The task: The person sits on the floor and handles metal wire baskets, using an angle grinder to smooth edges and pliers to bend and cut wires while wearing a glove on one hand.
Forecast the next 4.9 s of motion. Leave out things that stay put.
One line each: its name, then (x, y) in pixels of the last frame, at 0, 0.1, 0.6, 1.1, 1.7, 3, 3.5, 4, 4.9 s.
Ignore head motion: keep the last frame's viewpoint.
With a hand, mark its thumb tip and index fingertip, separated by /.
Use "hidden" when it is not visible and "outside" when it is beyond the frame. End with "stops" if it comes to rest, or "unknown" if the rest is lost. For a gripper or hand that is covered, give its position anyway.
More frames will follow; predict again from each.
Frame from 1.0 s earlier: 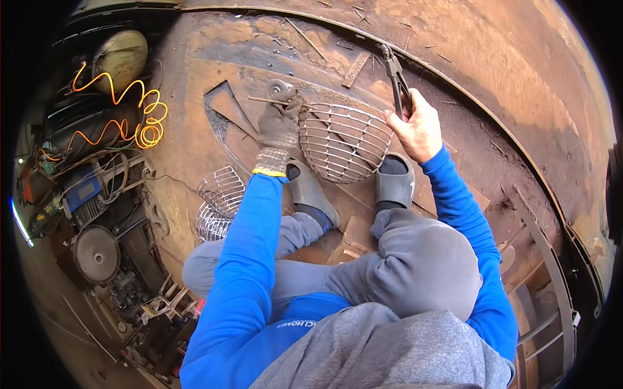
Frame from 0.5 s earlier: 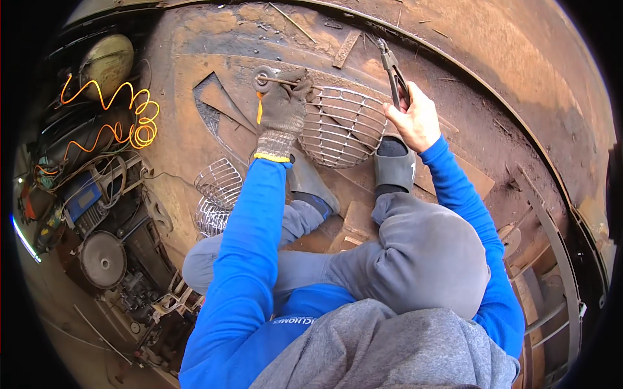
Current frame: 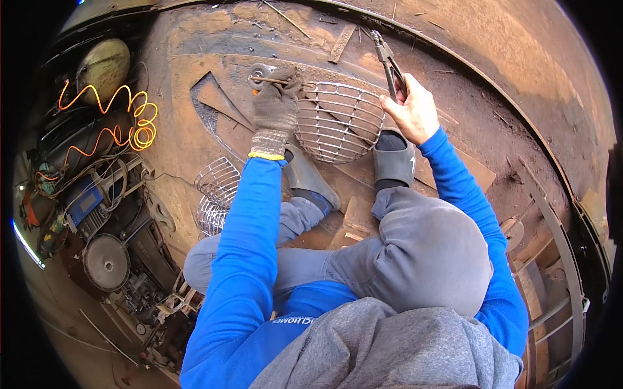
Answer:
metal pliers: (389, 66) (389, 67) (400, 70) (406, 112) (413, 129) (410, 129) stops
thin metal rod: (274, 81) (274, 82) (277, 83) (267, 108) (261, 132) (334, 155) (355, 178) (348, 161) (345, 170)
left hand: (295, 83)/(290, 74) (295, 84)/(290, 75) (302, 84)/(298, 76) (294, 105)/(290, 99) (279, 130)/(275, 125) (349, 162)/(345, 158) (355, 185)/(354, 179) (355, 163)/(358, 150) (356, 181)/(352, 175)
right hand: (381, 99)/(395, 89) (381, 99)/(395, 89) (389, 101)/(403, 95) (400, 137)/(412, 132) (416, 150)/(424, 148) (413, 146)/(420, 145) stops

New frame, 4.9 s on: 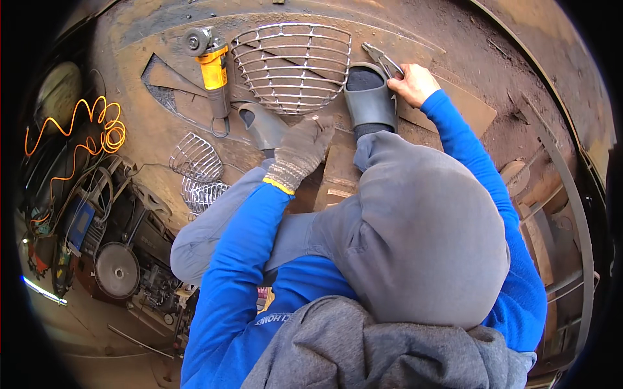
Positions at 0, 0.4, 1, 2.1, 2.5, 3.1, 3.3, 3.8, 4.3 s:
metal pliers: (384, 61) (384, 61) (389, 62) (549, 50) hidden hidden hidden hidden hidden
curved metal wire basket: (292, 67) (292, 67) (286, 65) (138, 250) (153, 266) (170, 208) (185, 177) (191, 172) (191, 166)
left hand: (330, 129)/(326, 123) (327, 135)/(320, 130) (267, 110)/(286, 90) (124, 248)/(126, 238) (141, 263)/(145, 254) (179, 211)/(185, 204) (208, 179)/(200, 187) (201, 190)/(210, 175) (202, 183)/(202, 171)
right hand: (390, 82)/(401, 80) (391, 82)/(402, 81) (395, 83)/(406, 82) (512, 110)/(509, 118) unknown

